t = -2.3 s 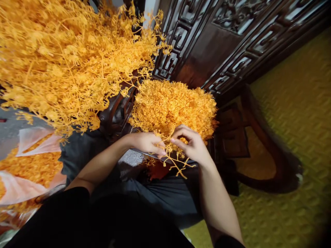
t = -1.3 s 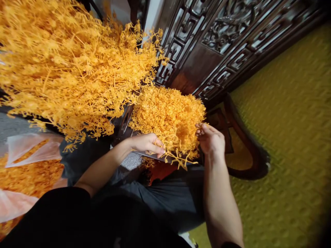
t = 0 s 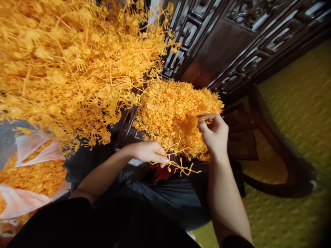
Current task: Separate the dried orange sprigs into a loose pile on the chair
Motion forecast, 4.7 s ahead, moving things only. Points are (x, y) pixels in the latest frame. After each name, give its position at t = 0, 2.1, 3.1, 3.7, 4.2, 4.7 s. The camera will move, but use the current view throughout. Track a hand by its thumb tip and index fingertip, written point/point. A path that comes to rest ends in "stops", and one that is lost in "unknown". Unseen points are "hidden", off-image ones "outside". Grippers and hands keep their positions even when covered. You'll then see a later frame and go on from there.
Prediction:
clump of orange florets: hidden (221, 114) (212, 110) (239, 108) (220, 106) (225, 114)
left hand: (168, 163)/(161, 169) (173, 180)/(174, 177) (146, 143)/(150, 141) (163, 127)/(166, 124) (169, 108)/(169, 109) (176, 107)/(175, 106)
right hand: (202, 119)/(201, 118) (198, 121)/(208, 104) (206, 112)/(214, 102) (244, 106)/(230, 96) (206, 114)/(227, 97) (198, 132)/(216, 100)

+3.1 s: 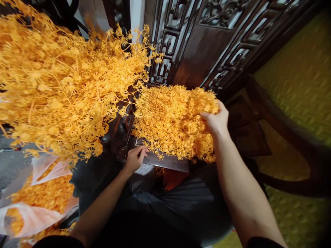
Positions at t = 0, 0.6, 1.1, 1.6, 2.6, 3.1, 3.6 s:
clump of orange florets: (206, 109) (232, 103) (212, 104) (216, 111) hidden hidden hidden
left hand: (144, 150)/(148, 148) (158, 133)/(161, 129) (163, 113)/(164, 113) (170, 111)/(168, 110) (178, 114)/(177, 114) (186, 122)/(188, 116) (184, 121)/(184, 123)
right hand: (200, 111)/(206, 101) (234, 100)/(221, 93) (200, 114)/(218, 94) (194, 133)/(204, 99) (185, 120)/(182, 123) (190, 121)/(194, 116) (188, 124)/(190, 120)

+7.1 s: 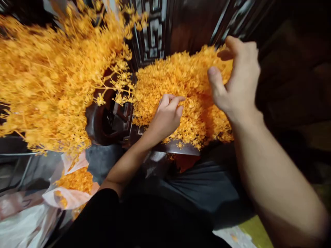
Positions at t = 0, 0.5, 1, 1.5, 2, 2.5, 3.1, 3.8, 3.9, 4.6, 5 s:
left hand: (179, 106)/(185, 100) (173, 87)/(181, 58) (150, 126)/(147, 110) (128, 151)/(135, 144) (79, 221)/(96, 216) (13, 84)/(19, 72) unknown
right hand: (215, 69)/(227, 38) (198, 88)/(221, 43) (190, 93)/(185, 75) (160, 31)/outside (145, 60)/(160, 43) (166, 34)/(178, 30) unknown

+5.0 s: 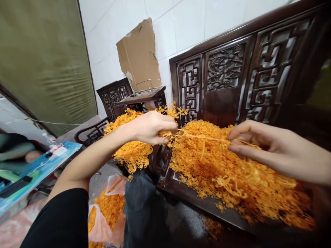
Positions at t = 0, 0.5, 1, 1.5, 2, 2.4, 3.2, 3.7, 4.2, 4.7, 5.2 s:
long flowering orange sprig: (206, 140) (198, 138) (194, 137) (196, 139) (194, 141) (193, 139) (201, 135) (209, 145) (220, 207) (212, 216) (199, 205)
right hand: (229, 146)/(228, 140) (221, 147)/(241, 155) (207, 151)/(236, 154) (218, 142)/(211, 134) (226, 138)/(214, 139) (221, 138)/(217, 137) (194, 134)/(184, 145) (191, 143)/(189, 142) (204, 180)/(212, 196) (202, 195)/(211, 217) (193, 212)/(200, 206)

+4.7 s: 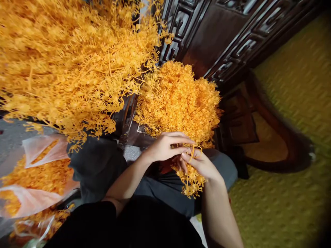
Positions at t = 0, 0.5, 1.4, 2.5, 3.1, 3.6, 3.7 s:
long flowering orange sprig: (190, 172) (176, 163) (203, 155) (189, 145) (170, 121) (177, 117) (178, 114)
left hand: (188, 148)/(195, 144) (175, 132)/(173, 139) (185, 147)/(190, 149) (191, 146)/(190, 158) (173, 132)/(169, 141) (179, 126)/(172, 138) (177, 124)/(170, 134)
right hand: (181, 154)/(184, 169) (167, 168)/(169, 159) (197, 146)/(200, 146) (191, 137)/(189, 135) (174, 126)/(172, 114) (227, 90)/(222, 92) (208, 98)/(204, 99)

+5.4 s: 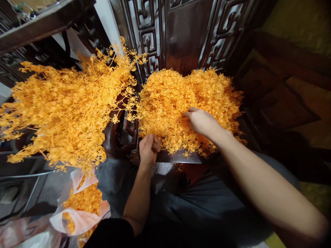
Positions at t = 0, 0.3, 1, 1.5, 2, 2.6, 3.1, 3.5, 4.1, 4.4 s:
long flowering orange sprig: (158, 128) (157, 128) (156, 128) (160, 130) (163, 127) (163, 135) (159, 129) (162, 130) (162, 131) (161, 128)
left hand: (152, 134)/(156, 143) (151, 134)/(156, 143) (151, 134)/(155, 143) (152, 135)/(156, 143) (159, 136)/(163, 143) (167, 146)/(165, 154) (156, 139)/(157, 147) (162, 138)/(163, 145) (159, 139)/(161, 147) (155, 134)/(159, 142)
right hand: (186, 121)/(183, 119) (182, 129)/(180, 126) (185, 109)/(189, 108) (181, 138)/(179, 137) (179, 116)/(172, 109) (206, 89)/(203, 96) (186, 117)/(187, 119) (168, 122)/(176, 131) (189, 106)/(188, 102) (169, 124)/(170, 111)

